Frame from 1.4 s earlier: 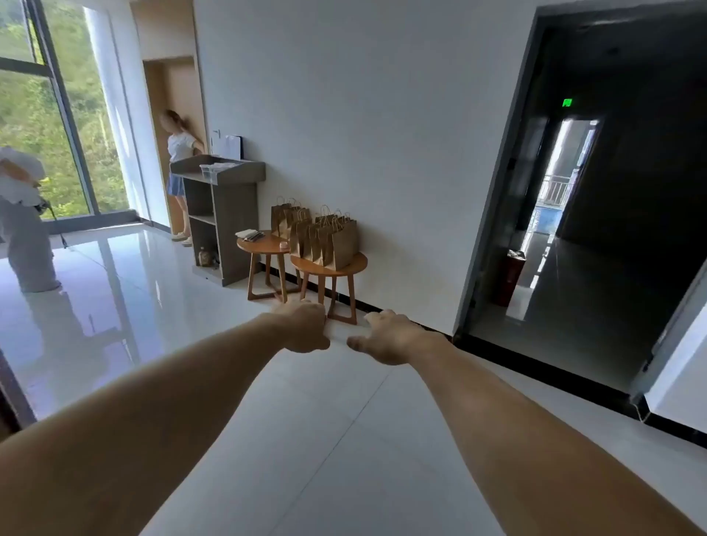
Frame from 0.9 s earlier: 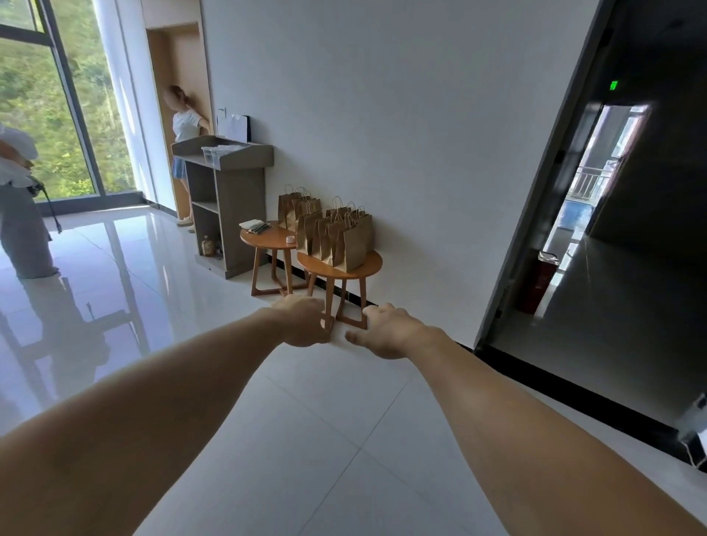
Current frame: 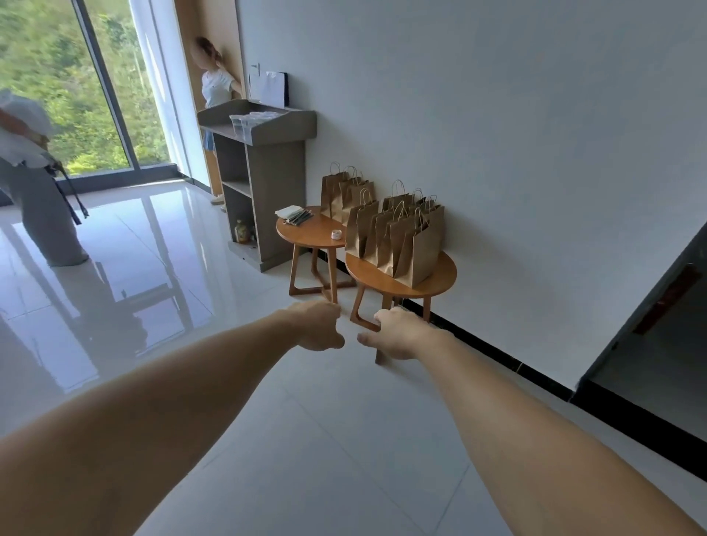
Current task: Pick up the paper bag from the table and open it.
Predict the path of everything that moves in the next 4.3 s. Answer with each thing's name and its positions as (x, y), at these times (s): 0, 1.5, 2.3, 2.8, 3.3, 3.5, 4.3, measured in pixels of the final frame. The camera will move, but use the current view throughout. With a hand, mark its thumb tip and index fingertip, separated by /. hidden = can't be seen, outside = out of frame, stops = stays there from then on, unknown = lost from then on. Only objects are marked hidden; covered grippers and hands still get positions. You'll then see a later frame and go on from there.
brown paper bag: (358, 202) (358, 202) (358, 202) (358, 202) (358, 202) (358, 202) (357, 188)
left hand: (343, 337)/(339, 312) (291, 175)/(287, 176) (289, 161)/(288, 164) (309, 163)/(309, 165) (330, 170)/(330, 173) (331, 171)/(334, 175) (341, 170)/(344, 174)
right hand: (356, 333)/(376, 317) (304, 179)/(311, 179) (299, 167)/(308, 168) (315, 167)/(322, 171) (333, 175)/(335, 180) (338, 176)/(343, 182) (357, 178)/(356, 179)

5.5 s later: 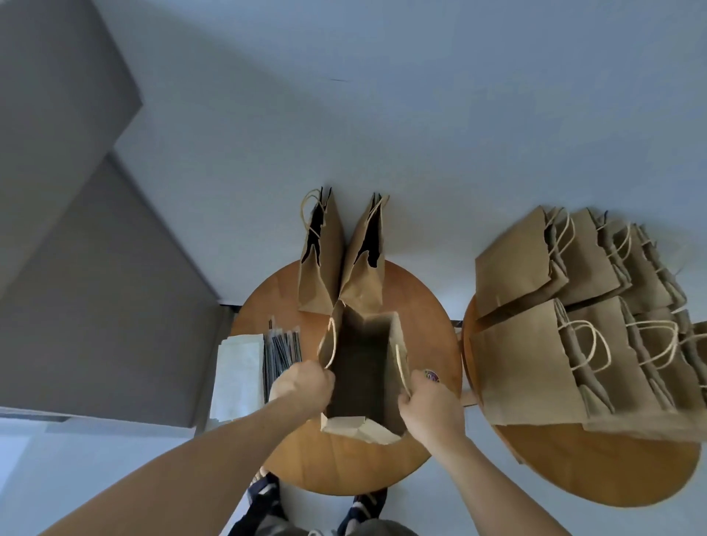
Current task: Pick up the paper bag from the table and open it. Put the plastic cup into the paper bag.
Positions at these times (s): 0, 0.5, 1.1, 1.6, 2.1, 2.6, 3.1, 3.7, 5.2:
brown paper bag: (363, 374) (368, 384) (356, 398) (356, 398) (356, 398) (356, 398) (356, 398) (356, 398) (392, 388)
clear lidded plastic cup: outside outside outside outside outside outside outside (356, 207) (376, 383)
left hand: (319, 372)/(316, 387) (354, 388)/(335, 368) (284, 243)/(275, 201) outside outside outside outside (296, 215)/(300, 177) (340, 390)/(340, 389)
right hand: (397, 386)/(405, 386) (383, 398)/(399, 376) (332, 248)/(336, 220) outside/(6, 63) outside outside outside (332, 222)/(353, 117) (370, 409)/(369, 350)

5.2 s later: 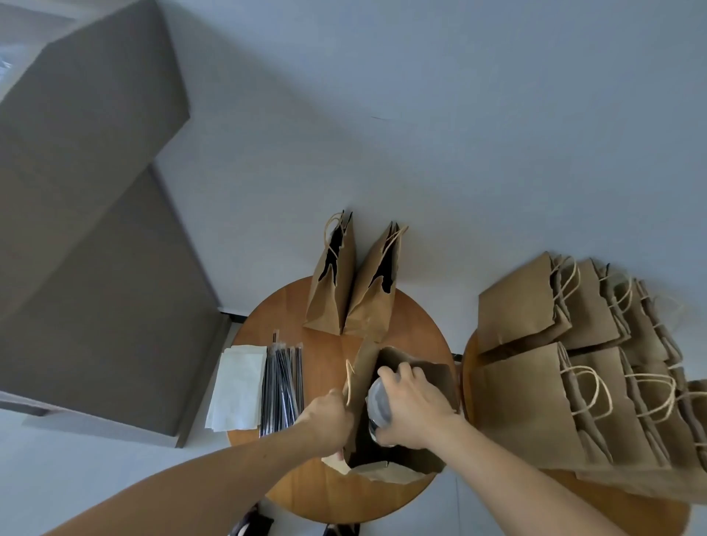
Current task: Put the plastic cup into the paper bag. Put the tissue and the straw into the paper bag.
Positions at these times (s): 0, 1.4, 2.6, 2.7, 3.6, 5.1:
brown paper bag: (395, 414) (364, 419) (364, 410) stops
clear lidded plastic cup: (382, 407) (376, 422) stops
white tissue: (237, 388) (237, 388) (237, 388) (237, 388) (236, 372) (241, 353)
left hand: (345, 410)/(344, 409) (342, 436)/(339, 407) (210, 380)/(213, 375) (209, 380)/(213, 376) (233, 355)/(221, 358) (235, 348)/(241, 347)
right hand: (375, 433)/(377, 373) (370, 387)/(378, 390) (251, 372)/(262, 377) (253, 372)/(264, 374) (251, 358)/(254, 359) (280, 364)/(284, 368)

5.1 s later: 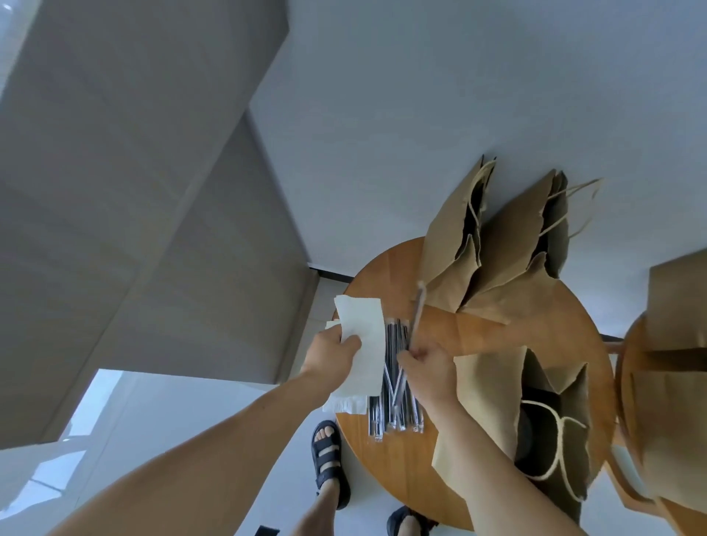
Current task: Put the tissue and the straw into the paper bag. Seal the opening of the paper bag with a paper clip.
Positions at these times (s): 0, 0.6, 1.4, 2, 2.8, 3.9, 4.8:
brown paper bag: (517, 425) (517, 425) (517, 425) (513, 448) (526, 435) (501, 428) (527, 380)
white tissue: (360, 345) (459, 311) (687, 316) (547, 393) (488, 424) hidden hidden
wrapped black straw: (411, 343) (469, 311) (698, 320) (557, 409) (485, 413) hidden hidden
left hand: (351, 335)/(360, 337) (474, 297)/(468, 281) (600, 339)/(578, 285) (493, 427)/(486, 454) (476, 452)/(477, 473) (538, 450)/(528, 462) (535, 356)/(530, 358)
right hand: (400, 355)/(407, 362) (470, 310)/(499, 293) (690, 318)/(695, 310) (548, 401)/(561, 406) (493, 422)/(498, 415) (572, 436)/(546, 428) (648, 372)/(634, 383)

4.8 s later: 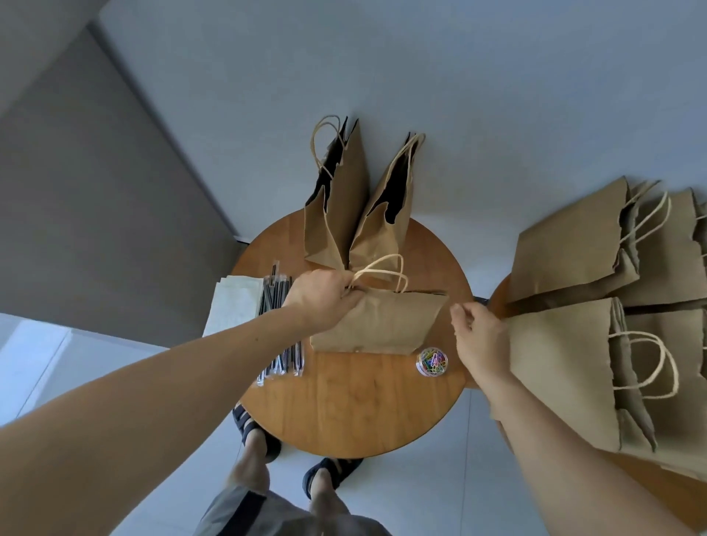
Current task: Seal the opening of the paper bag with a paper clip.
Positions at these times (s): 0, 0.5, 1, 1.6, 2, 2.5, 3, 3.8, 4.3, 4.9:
brown paper bag: (378, 320) (376, 322) (378, 324) (371, 327) (370, 323) (375, 324) (365, 328) (373, 299) (304, 110) outside
pink paper clip: hidden hidden (435, 353) (376, 298) (371, 285) (368, 294) (366, 300) (364, 261) outside hidden
left hand: (361, 289)/(361, 292) (349, 293)/(349, 301) (355, 292)/(355, 297) (358, 295)/(355, 299) (360, 286)/(360, 285) (360, 289)/(361, 290) (358, 297)/(357, 293) (292, 274)/(296, 275) outside unknown
right hand: (461, 304)/(456, 317) (434, 359)/(442, 366) (435, 355)/(439, 358) (377, 305)/(374, 296) (372, 288)/(370, 282) (370, 294)/(373, 290) (370, 300)/(370, 292) (439, 272)/(438, 280) outside unknown

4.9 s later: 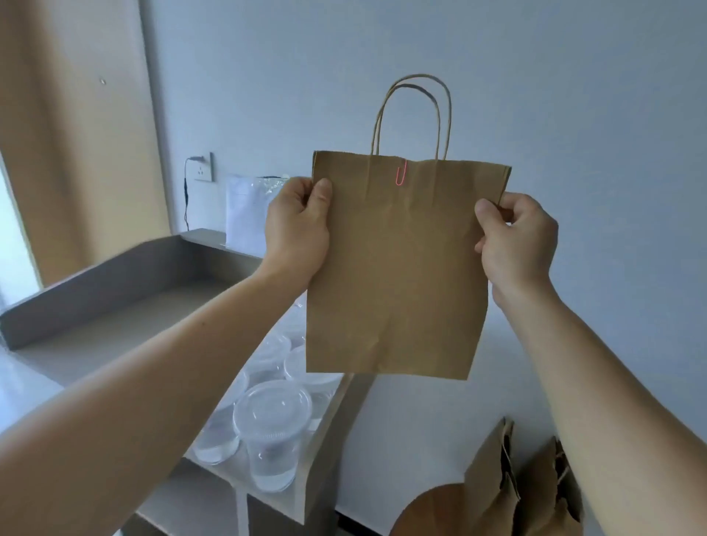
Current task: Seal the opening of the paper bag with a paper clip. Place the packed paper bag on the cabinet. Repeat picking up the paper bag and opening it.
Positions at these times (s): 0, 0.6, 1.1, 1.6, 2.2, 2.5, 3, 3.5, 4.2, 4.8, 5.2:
brown paper bag: (400, 265) (253, 240) (209, 285) (211, 296) (201, 283) (174, 262) (174, 262) hidden hidden hidden hidden
brown paper bag: (549, 492) (549, 492) (549, 492) (549, 492) (549, 492) (549, 492) (549, 492) (549, 492) (556, 499) outside outside
pink paper clip: (401, 172) (194, 159) (159, 210) (151, 213) (142, 216) hidden hidden hidden hidden hidden hidden
left hand: (321, 179)/(329, 200) (130, 165)/(135, 180) (113, 221)/(116, 230) (121, 228)/(124, 236) (126, 240)/(113, 216) (182, 251)/(178, 218) (378, 296)/(381, 268) (532, 393)/(520, 372) (535, 506)/(520, 492) outside outside
right hand: (485, 199)/(487, 203) (260, 178)/(260, 182) (203, 213)/(197, 218) (189, 216)/(182, 218) (186, 225)/(199, 226) (212, 244)/(228, 241) (412, 308)/(424, 305) (557, 407)/(563, 410) (572, 505)/(584, 523) outside outside

